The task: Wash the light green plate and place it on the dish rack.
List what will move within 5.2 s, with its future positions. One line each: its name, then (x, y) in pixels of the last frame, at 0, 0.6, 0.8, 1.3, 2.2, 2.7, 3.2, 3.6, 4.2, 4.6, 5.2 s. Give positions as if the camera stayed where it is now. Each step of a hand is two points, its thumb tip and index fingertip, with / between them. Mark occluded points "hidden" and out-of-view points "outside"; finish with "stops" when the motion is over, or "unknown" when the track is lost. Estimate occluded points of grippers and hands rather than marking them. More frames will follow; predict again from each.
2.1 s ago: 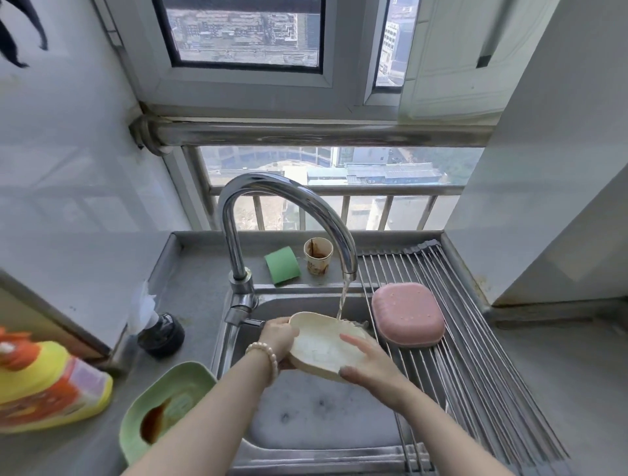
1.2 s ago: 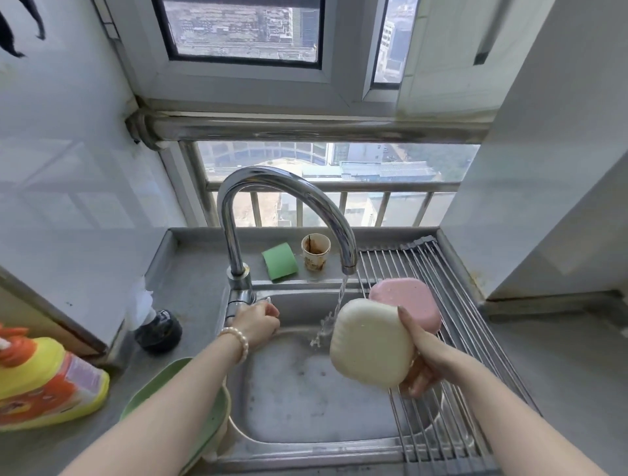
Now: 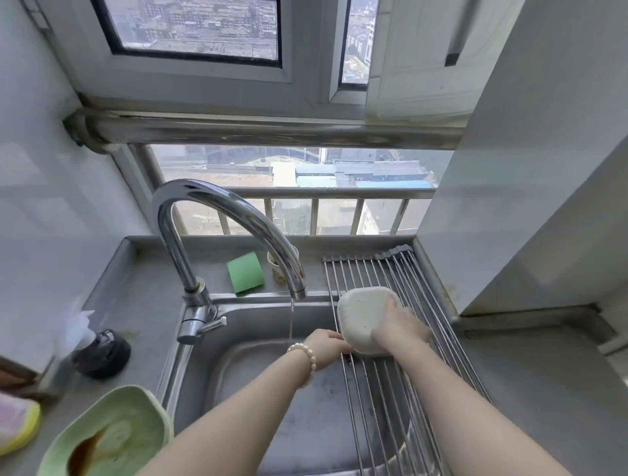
light green plate: (108, 440) (108, 440) (110, 465) (119, 451) (252, 390) (269, 372) (265, 367) (265, 365) (263, 369) (267, 365) (252, 361)
left hand: (349, 348)/(351, 344) (164, 374)/(193, 376) (122, 396)/(151, 392) (117, 391)/(141, 385) (222, 365)/(239, 361) (226, 354)/(243, 355) (219, 340)/(243, 344) (217, 336)/(241, 340) (218, 340)/(245, 342) (214, 332)/(244, 336) (212, 310)/(232, 323)
right hand: (381, 325)/(397, 299) (178, 424)/(202, 431) (155, 448)/(156, 449) (172, 396)/(174, 398) (227, 441)/(267, 378) (193, 415)/(228, 364) (201, 432)/(216, 388) (210, 429)/(223, 390) (238, 403)/(277, 352) (243, 418)/(254, 386) (287, 434)/(282, 411)

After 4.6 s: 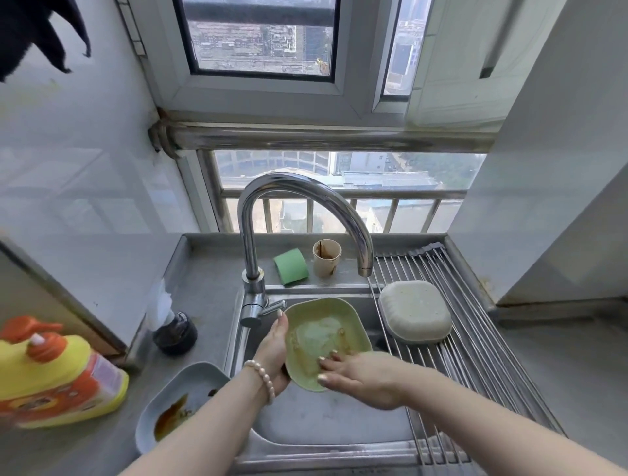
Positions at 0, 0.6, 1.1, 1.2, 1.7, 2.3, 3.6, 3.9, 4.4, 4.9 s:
light green plate: (325, 343) (316, 337) (324, 331) (324, 335) (324, 342) (308, 346) (329, 348) (328, 344) (328, 329) (308, 331)
left hand: (279, 313)/(302, 319) (281, 291)/(294, 305) (295, 331)/(292, 318) (283, 319)/(292, 308) (305, 353)/(292, 328) (283, 331)/(293, 325) (295, 336)/(304, 334) (294, 362)/(304, 336) (308, 320)/(303, 329) (261, 317)/(275, 322)
right hand: (321, 378)/(319, 358) (352, 400)/(345, 381) (326, 385)/(320, 388) (318, 387)/(323, 388) (373, 390)/(361, 397) (344, 397)/(343, 354) (311, 391)/(316, 342) (338, 370)/(347, 370) (365, 298)/(352, 305) (309, 386)/(299, 344)

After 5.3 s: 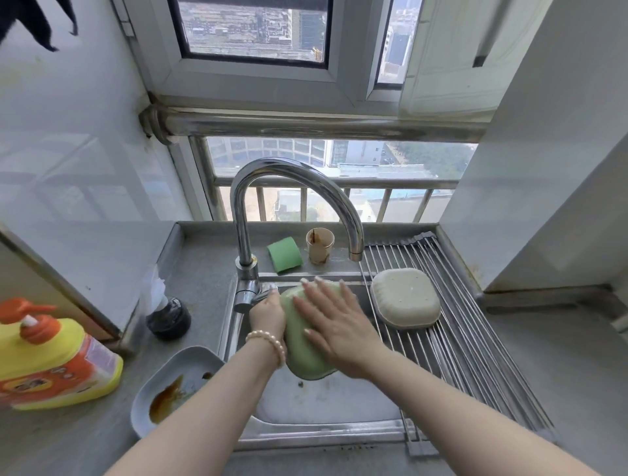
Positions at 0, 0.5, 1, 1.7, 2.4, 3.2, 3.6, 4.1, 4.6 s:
light green plate: (313, 330) (319, 331) (337, 325) (325, 321) (330, 330) (346, 320) (316, 336) (316, 357) (322, 321)
left hand: (275, 285)/(289, 300) (342, 299)/(340, 289) (308, 276)/(312, 298) (274, 293)/(294, 308) (327, 280)/(320, 297) (312, 305)/(340, 315) (292, 326)/(299, 320) (288, 345)/(301, 343) (294, 324)/(301, 326)
right hand: (301, 323)/(297, 292) (342, 276)/(340, 291) (345, 267)/(340, 286) (358, 297)/(354, 304) (354, 281)/(342, 306) (292, 328)/(310, 295) (322, 367)/(338, 357) (285, 306)/(283, 290) (291, 328)/(294, 332)

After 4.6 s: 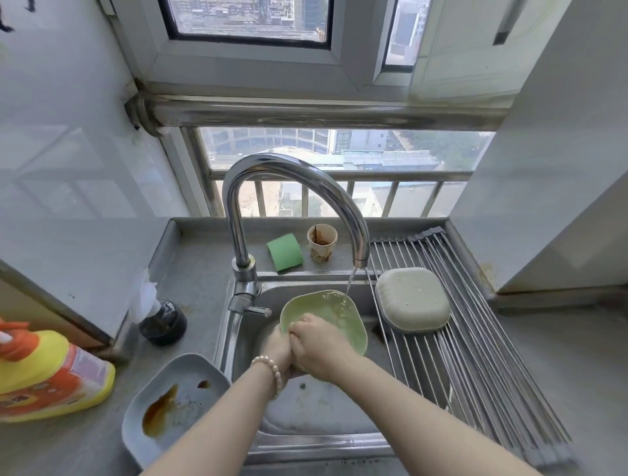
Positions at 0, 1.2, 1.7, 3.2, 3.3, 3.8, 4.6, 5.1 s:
light green plate: (325, 327) (334, 328) (332, 319) (333, 314) (329, 312) (336, 306) (340, 326) (345, 325)
left hand: (295, 329)/(302, 331) (301, 314)/(321, 320) (289, 291)/(307, 301) (293, 270)/(307, 291) (284, 271)/(296, 288) (283, 281)/(291, 299) (329, 275)/(307, 286) (329, 272)/(331, 284)
right hand: (291, 335)/(295, 338) (320, 335)/(343, 304) (317, 382)/(312, 356) (360, 269)/(352, 279) (329, 275)/(331, 269) (309, 286)/(318, 255) (352, 274)/(353, 294) (373, 277)/(371, 299)

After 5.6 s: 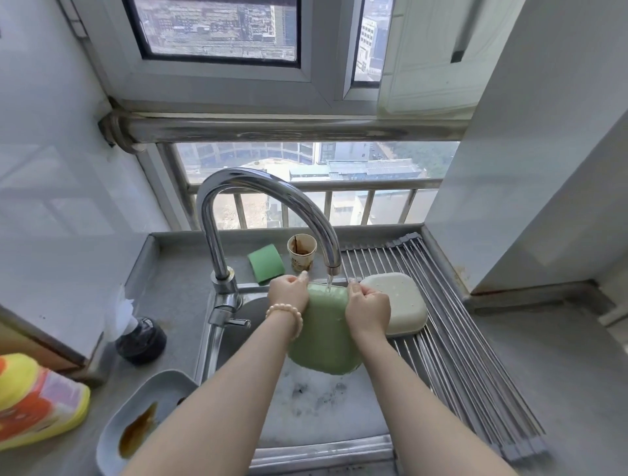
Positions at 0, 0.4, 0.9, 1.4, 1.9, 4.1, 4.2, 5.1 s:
light green plate: (325, 329) (326, 329) (321, 329) (327, 330) (310, 309) (309, 295) (312, 296) (337, 291)
left hand: (302, 273)/(304, 292) (337, 282)/(310, 279) (307, 265)/(305, 290) (317, 269)/(310, 305) (261, 280)/(272, 300) unknown
right hand: (354, 281)/(354, 306) (359, 287)/(343, 298) (358, 295)/(349, 304) (361, 300)/(352, 306) (316, 271)/(328, 271) (323, 282)/(344, 268) (340, 279)/(358, 273) (371, 292)/(352, 292)

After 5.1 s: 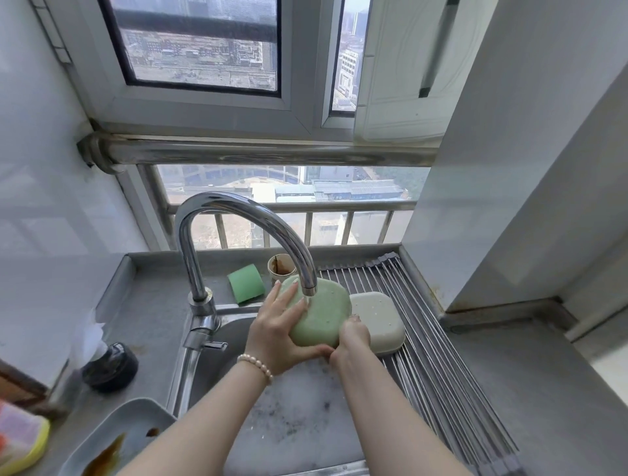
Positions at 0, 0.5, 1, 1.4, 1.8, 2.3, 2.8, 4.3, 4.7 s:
light green plate: (315, 311) (301, 338) (283, 348) (290, 351) (292, 345) (303, 340) (303, 332) (268, 325) (269, 333)
left hand: (333, 341)/(307, 303) (309, 304)/(282, 294) (255, 314)/(256, 332) (266, 339)/(285, 351) (256, 314)/(276, 333) (264, 319)/(295, 322) (265, 316)/(296, 325) (272, 344)/(280, 344) (260, 352)/(273, 341)
right hand: (348, 312)/(331, 312) (336, 314)/(326, 321) (279, 315)/(308, 316) (309, 311)/(323, 338) (297, 362)/(302, 348) (264, 353)/(272, 312) (291, 344)/(307, 316) (260, 375)/(254, 379) (276, 368)/(288, 348)

